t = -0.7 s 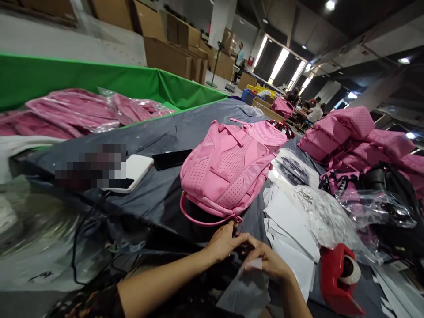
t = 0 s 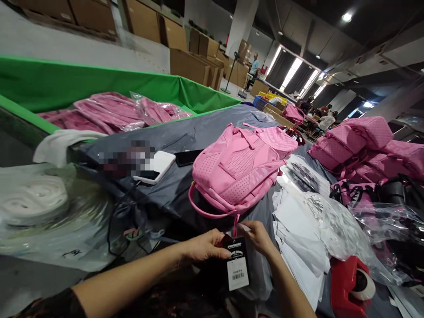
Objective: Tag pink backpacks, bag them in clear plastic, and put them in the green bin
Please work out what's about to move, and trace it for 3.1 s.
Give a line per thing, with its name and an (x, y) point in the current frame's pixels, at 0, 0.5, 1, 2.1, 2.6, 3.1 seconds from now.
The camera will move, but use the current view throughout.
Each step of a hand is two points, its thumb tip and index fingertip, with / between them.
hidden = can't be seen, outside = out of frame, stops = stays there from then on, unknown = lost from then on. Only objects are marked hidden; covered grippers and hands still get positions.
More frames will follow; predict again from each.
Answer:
black hang tag with white barcode label: (237, 263) (237, 252) (226, 257) (223, 252) hidden hidden
translucent white paper sheet: (259, 272) (244, 271) (245, 256) (228, 270) (226, 253) (224, 252)
left hand: (233, 257)/(232, 260) (229, 237)/(220, 242) (236, 219)/(234, 220) (230, 215)/(233, 220) (234, 217)/(232, 219) (239, 221)/(237, 223)
right hand: (240, 225)/(239, 234) (234, 216)/(238, 220) (247, 214)/(244, 217) (236, 226)/(233, 218) (239, 216)/(236, 216) (235, 222)/(233, 219)

